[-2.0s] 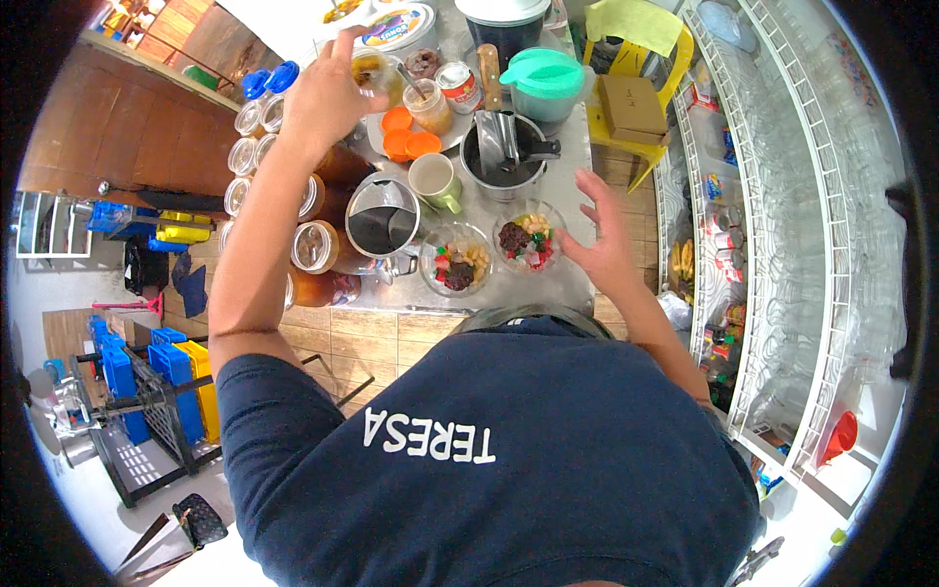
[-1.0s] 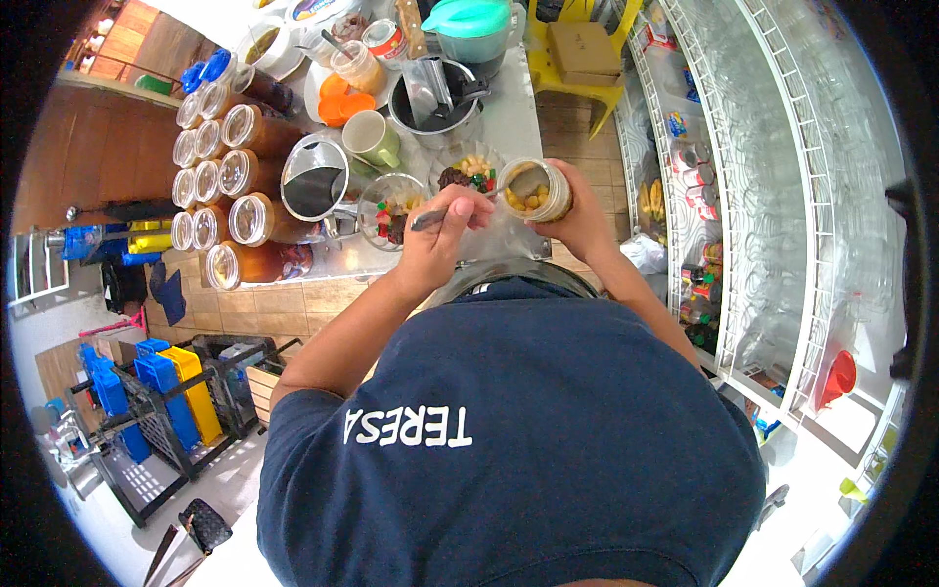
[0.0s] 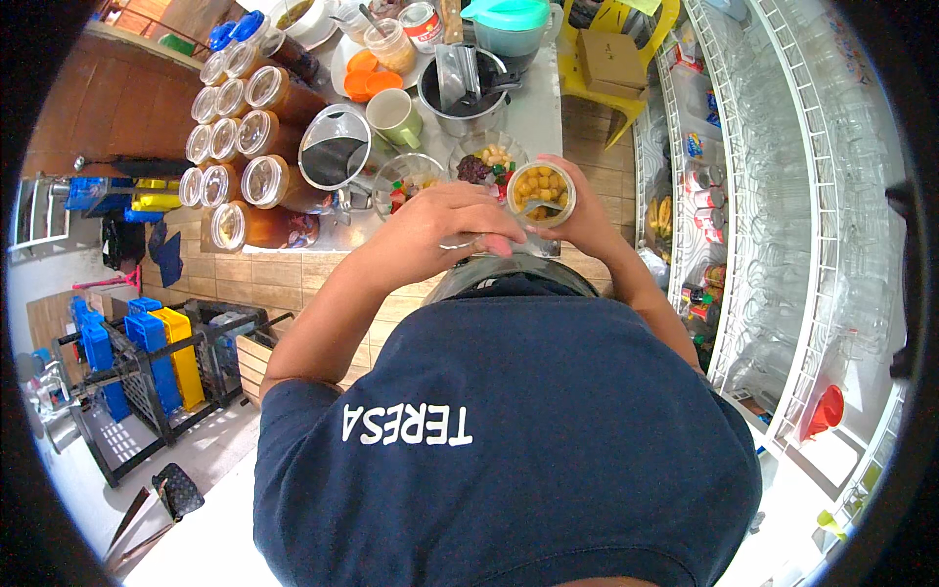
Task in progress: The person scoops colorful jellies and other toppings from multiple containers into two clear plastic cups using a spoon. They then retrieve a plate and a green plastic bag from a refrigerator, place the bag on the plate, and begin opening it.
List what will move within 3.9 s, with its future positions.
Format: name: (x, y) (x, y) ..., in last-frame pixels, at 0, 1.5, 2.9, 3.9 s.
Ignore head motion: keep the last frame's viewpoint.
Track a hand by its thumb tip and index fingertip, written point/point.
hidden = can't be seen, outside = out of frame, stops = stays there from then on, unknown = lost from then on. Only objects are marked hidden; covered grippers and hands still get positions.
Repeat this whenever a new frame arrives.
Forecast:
clear jar of yellow beans: (540, 195) (547, 172) (494, 197) (503, 187)
metal spoon: (477, 239) (410, 162) (424, 182) (415, 202)
left hand: (501, 253)/(510, 232) (404, 147)/(427, 158) (425, 154)/(440, 186) (413, 181)/(444, 209)
right hand: (532, 233)/(544, 163) (539, 206)/(563, 156) (509, 228)/(503, 159) (497, 229)/(506, 151)

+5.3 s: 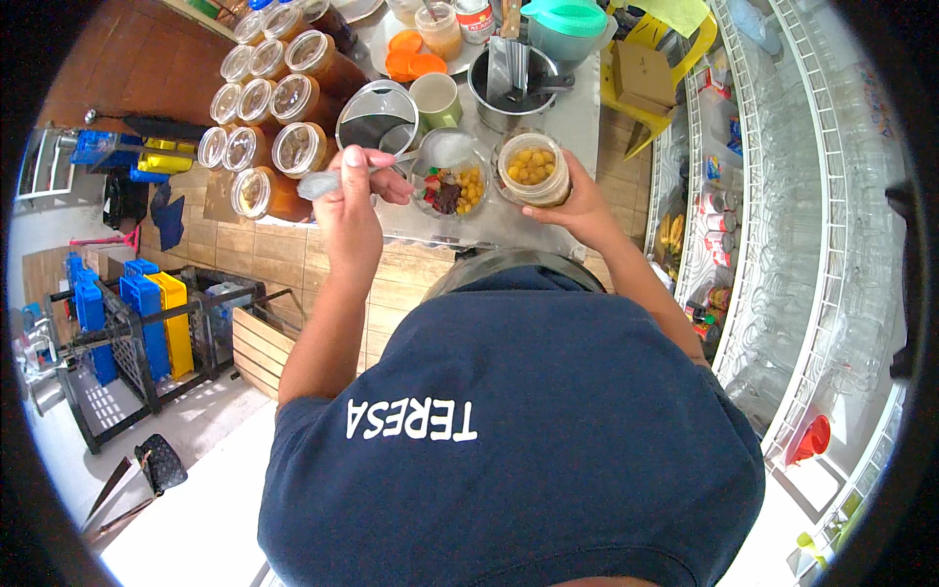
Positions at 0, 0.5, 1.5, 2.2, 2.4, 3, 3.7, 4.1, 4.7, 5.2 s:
clear jar of yellow beans: (533, 170) (435, 79) (390, 23) hidden hidden hidden hidden hidden hidden hidden
metal spoon: (359, 172) (419, 32) hidden hidden hidden hidden hidden hidden hidden hidden
slim glass pitcher of dark liquid: hidden hidden (676, 467) (676, 467) (676, 467) (676, 467) (683, 469) (655, 483) (617, 549) outside
wide glass pitcher of dark liquid: hidden hidden hidden (659, 496) (659, 496) (659, 496) (660, 495) (661, 495) (587, 556) outside
left hand: (362, 151)/(395, 161) (449, 36)/outside (395, 13)/(345, 4) outside outside (618, 444)/(654, 426) (672, 491)/(661, 479) (644, 505)/(634, 495) (610, 561)/(597, 554) outside
right hand: (525, 213)/(544, 149) (428, 130)/(441, 56) (633, 232)/(638, 216) (532, 396)/(537, 392) (506, 424)/(518, 417) (515, 479)/(524, 478) (650, 505)/(643, 492) (647, 507)/(641, 496) (571, 569)/(570, 556) outside/(572, 586)

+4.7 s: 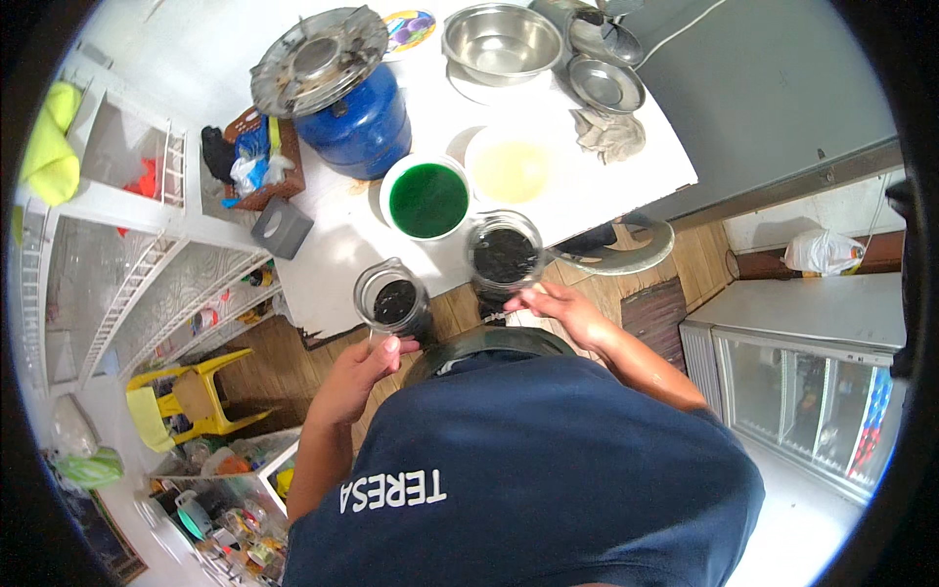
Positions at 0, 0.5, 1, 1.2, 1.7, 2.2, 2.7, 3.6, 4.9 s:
slim glass pitcher of dark liquid: (393, 301) (445, 66) (452, 91) (455, 89) (457, 90) (457, 90) (457, 90) hidden hidden
wide glass pitcher of dark liquid: (503, 258) (615, 146) (566, 106) (558, 103) (559, 104) (559, 104) (559, 104) hidden hidden
white tub of green jelly: (427, 200) (427, 200) (427, 200) (427, 200) (427, 200) (442, 193) (467, 173) (488, 182) hidden
white tub of cream-colored jelly: (512, 167) (512, 167) (512, 167) (512, 167) (505, 167) (541, 180) (555, 185) (562, 186) hidden
left hand: (388, 337)/(402, 356) (444, 88)/(444, 127) (462, 83)/(463, 106) (464, 83)/(466, 106) (445, 120)/(425, 119) (412, 213)/(396, 190) (442, 206)/(419, 203) (509, 382)/(521, 376) outside
right hand: (525, 292)/(511, 297) (632, 169)/(616, 184) (583, 112)/(580, 131) (576, 110)/(572, 130) (549, 173)/(558, 177) (570, 211)/(564, 200) (581, 222)/(585, 214) (518, 507)/(524, 507) outside

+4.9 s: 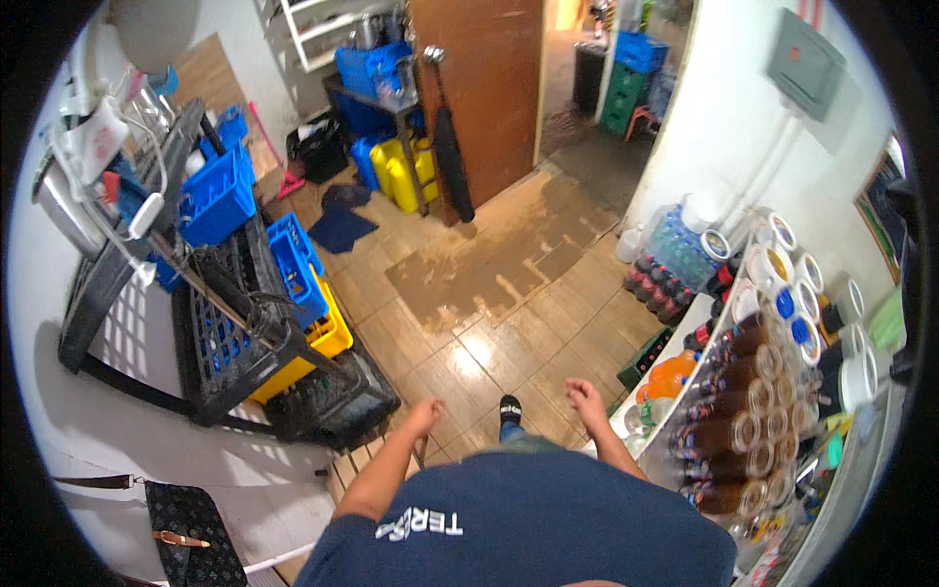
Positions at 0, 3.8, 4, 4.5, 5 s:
white round plate: hidden (345, 1) (345, 15) (416, 90) (480, 177)
left hand: (436, 416)/(442, 407) (323, 13)/(324, 12) (318, 24)/(320, 21) (406, 76)/(409, 76) (494, 148)/(497, 157)
right hand: (570, 393)/(567, 383) (408, 201)/(411, 210) (409, 202)/(415, 211) (398, 224)/(407, 232) (420, 177)/(411, 197)

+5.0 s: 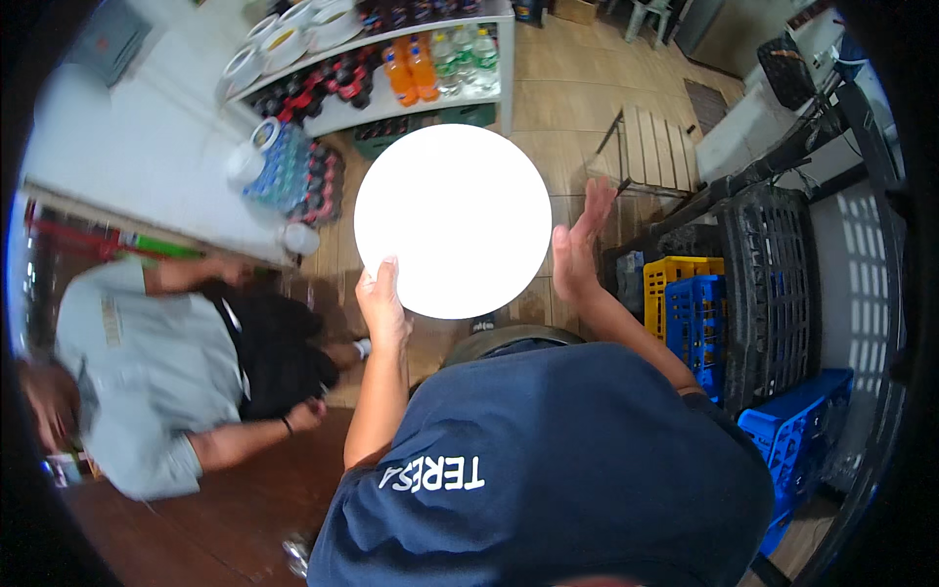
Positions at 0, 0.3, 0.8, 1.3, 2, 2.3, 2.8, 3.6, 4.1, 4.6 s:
white round plate: (452, 220) (510, 90) (573, 9) outside outside outside outside hidden hidden hidden
glass refrigerator door: hidden hidden (817, 88) (817, 88) (817, 88) (817, 88) (817, 88) (832, 84) (835, 70) (843, 76)
left hand: (388, 258)/(394, 248) (451, 102)/(457, 101) (528, 1)/(531, 4) outside outside outside outside (706, 28)/(704, 31) (809, 9)/(812, 11) unknown
right hand: (551, 234)/(590, 187) (550, 153)/(580, 107) (661, 39)/(677, 32) (602, 94)/(604, 104) (673, 62)/(675, 70) (667, 57)/(670, 66) (699, 76)/(700, 85) (807, 26)/(810, 26) (790, 12)/(794, 15) (781, 1)/(792, 4)

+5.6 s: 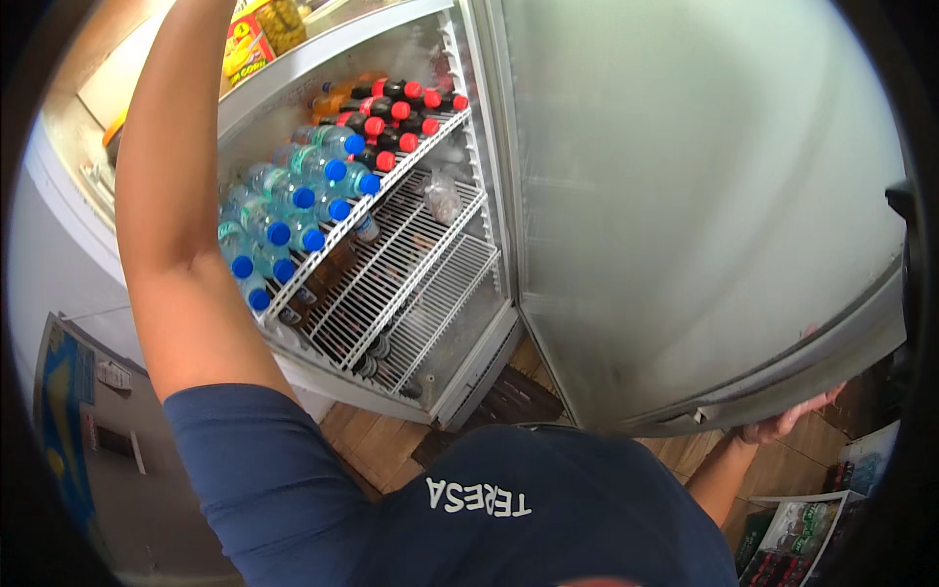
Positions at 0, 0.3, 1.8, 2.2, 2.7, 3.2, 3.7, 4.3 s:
glass refrigerator door: (690, 220) (679, 257) (640, 327) (640, 327) (656, 269) (395, 197) (395, 197) hidden
green plastic bag: hidden hidden (572, 497) (566, 490) (526, 482) (448, 507) (700, 574) outside
dark soda bottle with blue cap: hidden hidden hidden hidden (457, 480) hidden hidden (748, 543)
left hand: outside (77, 224)/(64, 173) (438, 380)/(417, 381) (429, 382)/(418, 375) (459, 480)/(459, 469) (462, 503)/(463, 494) (532, 490)/(535, 480) (743, 548)/(754, 536)
right hand: (795, 408)/(843, 365) (760, 419)/(819, 363) (605, 516)/(609, 506) (618, 492)/(621, 472) (566, 498)/(572, 490) (478, 513)/(475, 504) outside/(710, 582) unknown

